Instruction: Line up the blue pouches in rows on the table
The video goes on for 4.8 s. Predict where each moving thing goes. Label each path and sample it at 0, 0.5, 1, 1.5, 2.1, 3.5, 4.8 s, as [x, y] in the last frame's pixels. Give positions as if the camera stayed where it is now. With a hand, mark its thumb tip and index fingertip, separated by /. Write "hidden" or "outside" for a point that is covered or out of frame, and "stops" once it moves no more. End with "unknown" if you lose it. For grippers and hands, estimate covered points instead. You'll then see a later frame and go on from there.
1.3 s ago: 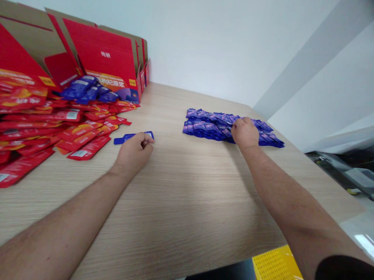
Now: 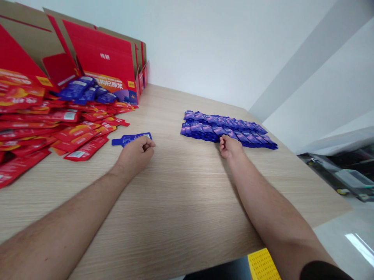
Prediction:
blue pouch: [132, 138] [132, 138] [139, 139] [141, 140] [148, 144] [170, 160] [170, 160]
left hand: [151, 148]/[154, 147] [152, 148]/[154, 147] [134, 145]/[129, 136] [138, 146]/[133, 136] [145, 151]/[143, 139] [162, 158]/[162, 150] [161, 159]/[162, 151]
right hand: [222, 136]/[223, 136] [220, 142]/[224, 144] [178, 167]/[179, 168] [184, 173]/[182, 174] [184, 174]/[181, 174] [233, 119]/[227, 118] [220, 119]/[217, 121]

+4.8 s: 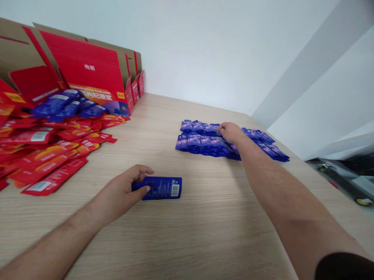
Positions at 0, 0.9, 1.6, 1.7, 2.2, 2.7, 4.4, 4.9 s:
blue pouch: [160, 187] [165, 187] [177, 195] [177, 191] [240, 144] [235, 147] [232, 147] [232, 147]
bunch of blue pouches: [67, 106] [67, 106] [67, 106] [67, 106] [67, 106] [67, 106] [84, 105] [81, 104]
left hand: [149, 186]/[152, 174] [151, 187]/[156, 172] [152, 188]/[154, 185] [153, 188]/[155, 180] [153, 185]/[157, 170] [154, 185]/[157, 170] [97, 119]/[87, 105] [83, 107]/[78, 105]
right hand: [221, 130]/[217, 131] [189, 174]/[187, 174] [176, 193]/[179, 195] [181, 190]/[185, 192] [244, 143]/[246, 142] [239, 145]/[239, 148] [195, 184]/[196, 181] [195, 184]/[197, 183]

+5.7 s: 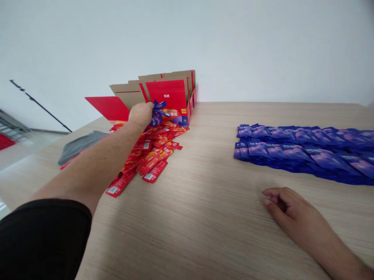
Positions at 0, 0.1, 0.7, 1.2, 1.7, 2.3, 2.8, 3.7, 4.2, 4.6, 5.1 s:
bunch of blue pouches: [157, 114] [157, 115] [202, 178] [196, 195] [190, 198] stops
pair of blue pouches: hidden hidden [193, 144] [193, 144] [195, 138] [207, 165] [206, 175] stops
blue pouch: hidden hidden hidden [237, 220] [237, 220] [237, 220] [237, 220] [237, 220] [242, 219] [239, 211] [255, 192]
left hand: [149, 110]/[151, 110] [150, 109]/[152, 107] [192, 177]/[194, 175] [197, 187]/[210, 177] [203, 144]/[200, 135] [210, 177]/[212, 163] [201, 185]/[202, 177] [212, 195]/[213, 190] [212, 198]/[215, 190] [212, 199]/[215, 191] [220, 221]/[223, 197]
right hand: [266, 199]/[263, 195] [266, 199]/[263, 195] [266, 197]/[259, 191] [264, 197]/[258, 190] [265, 197]/[259, 191] [265, 192]/[259, 187] [265, 184]/[266, 191] [257, 197]/[250, 192] [252, 229]/[240, 202] [253, 211]/[246, 204] [273, 191]/[274, 197]

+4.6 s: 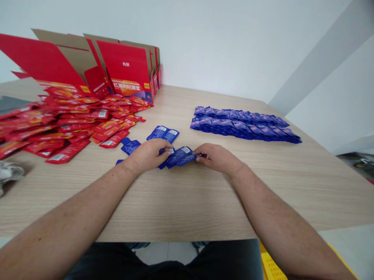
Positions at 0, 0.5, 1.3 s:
blue pouch: [188, 159] [198, 142] [200, 137]
left hand: [169, 152]/[172, 149] [174, 166]/[178, 151] [167, 144]/[169, 143]
right hand: [197, 158]/[194, 156] [209, 142]/[209, 146] [207, 140]/[211, 143]

